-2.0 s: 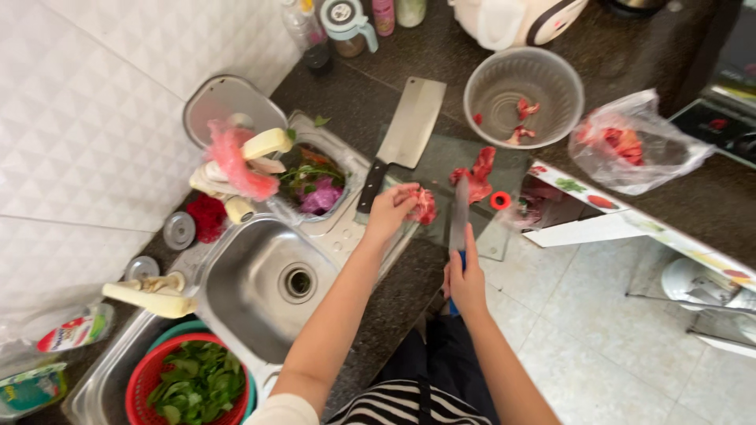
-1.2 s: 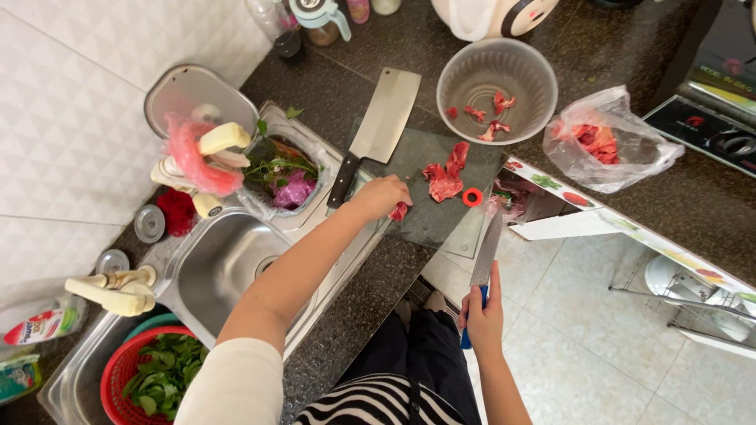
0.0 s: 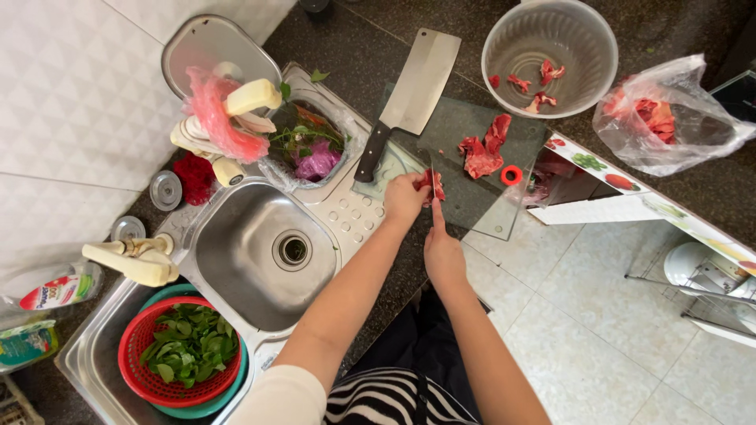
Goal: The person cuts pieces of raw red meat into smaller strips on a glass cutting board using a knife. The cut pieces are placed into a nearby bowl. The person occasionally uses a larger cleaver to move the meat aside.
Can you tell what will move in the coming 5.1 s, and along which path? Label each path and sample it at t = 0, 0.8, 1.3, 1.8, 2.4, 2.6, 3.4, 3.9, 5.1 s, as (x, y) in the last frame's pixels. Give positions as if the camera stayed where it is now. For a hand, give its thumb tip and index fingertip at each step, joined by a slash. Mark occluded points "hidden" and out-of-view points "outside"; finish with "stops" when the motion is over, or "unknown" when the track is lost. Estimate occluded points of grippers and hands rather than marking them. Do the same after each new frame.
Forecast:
blue-handled kitchen knife: (436, 209) (432, 206) (431, 206) (433, 209) (428, 222) (430, 199) stops
right hand: (430, 231)/(441, 199) (429, 214)/(441, 181) (426, 219)/(442, 188) (426, 222)/(441, 192) (425, 237)/(440, 199) (426, 222)/(440, 189) (431, 217)/(443, 183) (434, 216)/(446, 182) (426, 204)/(440, 168)

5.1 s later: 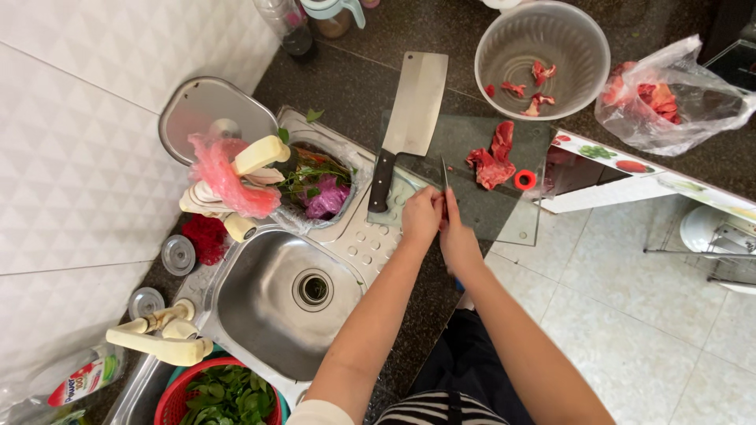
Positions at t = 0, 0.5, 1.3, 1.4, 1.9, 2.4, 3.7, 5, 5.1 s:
blue-handled kitchen knife: (450, 215) (450, 213) (448, 210) (454, 213) (529, 246) (560, 252) (555, 210) (547, 211) (545, 208)
small chunk of raw red meat: (439, 204) (441, 202) (439, 202) (441, 206) (455, 212) (444, 209) (514, 227) stops
left hand: (440, 196)/(436, 199) (440, 194)/(436, 196) (438, 191)/(433, 193) (437, 191)/(433, 192) (453, 207)/(457, 201) (444, 201)/(450, 197) (507, 226)/(509, 212) (508, 231)/(508, 221) (508, 228)/(507, 219)
right hand: (443, 222)/(452, 186) (449, 231)/(456, 193) (448, 223)/(452, 188) (452, 221)/(458, 185) (524, 255)/(538, 218) (557, 263)/(570, 227) (531, 234)/(566, 187) (518, 236)/(540, 197) (515, 234)/(537, 196)

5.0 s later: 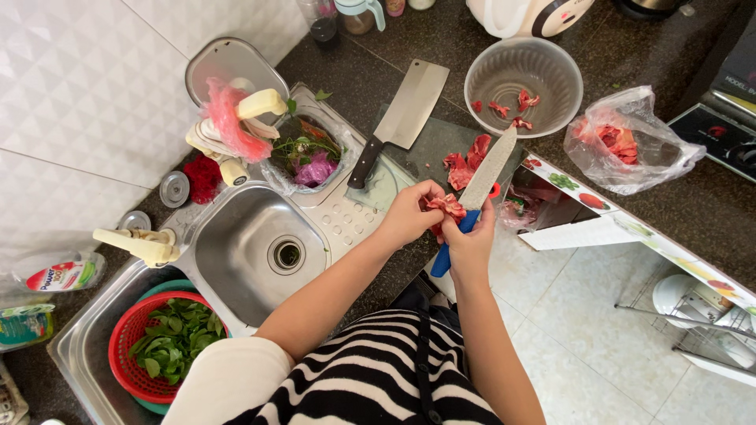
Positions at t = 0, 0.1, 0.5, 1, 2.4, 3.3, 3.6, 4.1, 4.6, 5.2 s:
blue-handled kitchen knife: (475, 199) (475, 198) (473, 204) (472, 204) (427, 219) (456, 233) (446, 229) (427, 221) stops
small chunk of raw red meat: (445, 211) (445, 209) (446, 210) (446, 209) (413, 181) (424, 189) (423, 190) stops
left hand: (441, 213)/(442, 203) (442, 211)/(442, 202) (444, 206)/(446, 201) (443, 204)/(446, 199) (408, 182)/(407, 170) (418, 194)/(414, 188) (416, 199)/(415, 192) (414, 200)/(410, 191) stops
right hand: (445, 215)/(474, 189) (444, 214)/(473, 188) (446, 213)/(470, 190) (444, 210)/(467, 191) (430, 238)/(429, 213) (449, 239)/(464, 213) (443, 243)/(457, 213) (424, 240)/(426, 210) stops

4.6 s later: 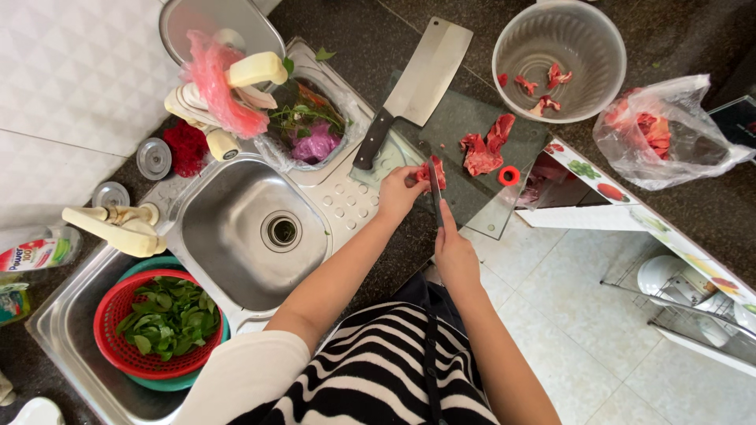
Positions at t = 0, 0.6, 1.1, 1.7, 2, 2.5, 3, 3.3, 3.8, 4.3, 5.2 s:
blue-handled kitchen knife: (439, 214) (438, 213) (437, 195) (436, 177) (442, 192) (436, 177) (434, 175) (437, 187) (434, 193) (434, 190) (439, 199)
thin strip of raw red meat: hidden hidden hidden hidden hidden hidden hidden hidden (415, 187) (398, 197) (549, 90)
left hand: (426, 184)/(420, 172) (426, 184)/(420, 175) (426, 184)/(418, 178) (427, 182)/(417, 179) (428, 179)/(418, 177) (425, 179)/(416, 180) (424, 180)/(415, 180) (423, 180)/(417, 180) (416, 177)/(412, 180) (400, 192)/(401, 191) (521, 96)/(523, 76)
right hand: (439, 231)/(445, 201) (437, 228)/(444, 194) (436, 219)/(442, 182) (436, 195)/(433, 156) (444, 216)/(443, 173) (438, 198)/(437, 160) (434, 197)/(434, 158) (440, 207)/(441, 168) (434, 211)/(441, 172) (432, 206)/(439, 167) (436, 202)/(447, 167)

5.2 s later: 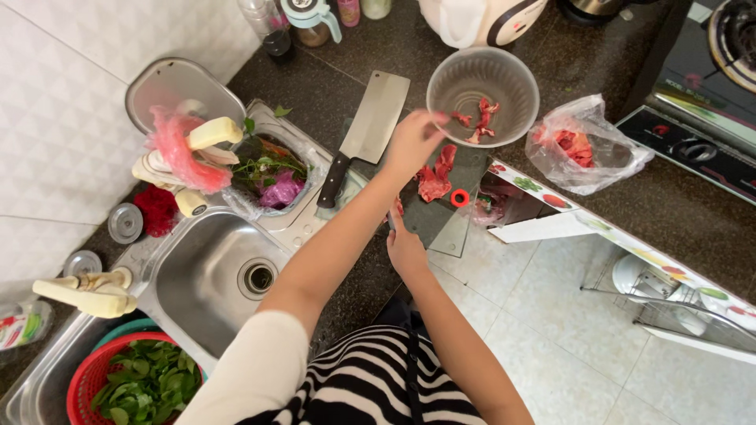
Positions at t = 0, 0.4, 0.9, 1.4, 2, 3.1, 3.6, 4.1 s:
blue-handled kitchen knife: (395, 229) (393, 228) (384, 243) (380, 224) (399, 237) (434, 275) (420, 270) (386, 250)
small chunk of raw red meat: (397, 209) (396, 202) (387, 205) (389, 213) (386, 212) (384, 203) (378, 200) (382, 209)
left hand: (444, 134)/(442, 117) (385, 216)/(381, 208) (368, 201)/(364, 196) (369, 203)/(363, 202) (367, 202)/(363, 201) (387, 203)/(390, 198) (377, 224)/(378, 208) (374, 204)/(371, 193)
right hand: (393, 232)/(398, 199) (390, 246)/(396, 217) (382, 262)/(394, 262) (378, 236)/(390, 238) (396, 247)/(399, 258) (427, 287)/(428, 294) (421, 284)/(415, 290) (383, 264)/(390, 258)

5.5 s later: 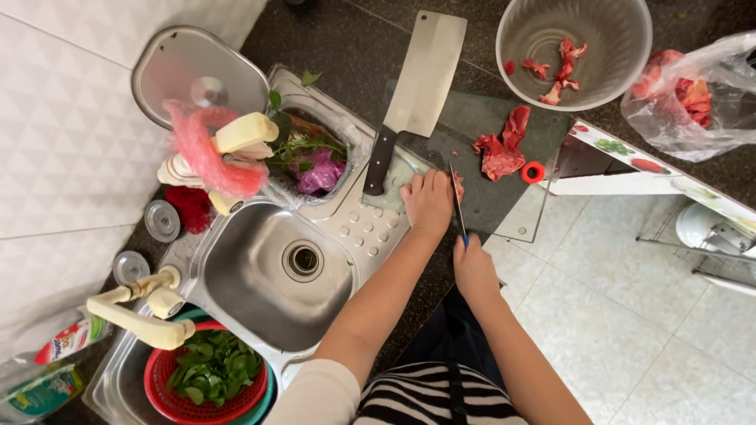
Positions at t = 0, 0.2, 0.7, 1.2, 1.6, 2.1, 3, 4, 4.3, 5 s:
blue-handled kitchen knife: (463, 230) (455, 201) (460, 231) (460, 235) (474, 221) (470, 238) (470, 230) (460, 211) (463, 230) (462, 244)
small chunk of raw red meat: (451, 187) (450, 188) (453, 190) (453, 191) (453, 194) (459, 195) (461, 198) (454, 202) (459, 193) (457, 203)
left hand: (448, 184)/(442, 181) (449, 185)/(443, 185) (452, 185)/(444, 185) (452, 185)/(443, 188) (451, 187)/(445, 186) (456, 193)/(450, 186) (460, 196)/(451, 194) (453, 192)/(448, 191) stops
right hand: (456, 230)/(464, 235) (454, 220)/(461, 227) (456, 237)/(463, 247) (454, 240)/(463, 247) (470, 234)/(467, 242) (467, 261)/(477, 236) (465, 241)/(476, 206) (458, 224)/(471, 189) (458, 247)/(470, 211) (461, 246)/(473, 212)

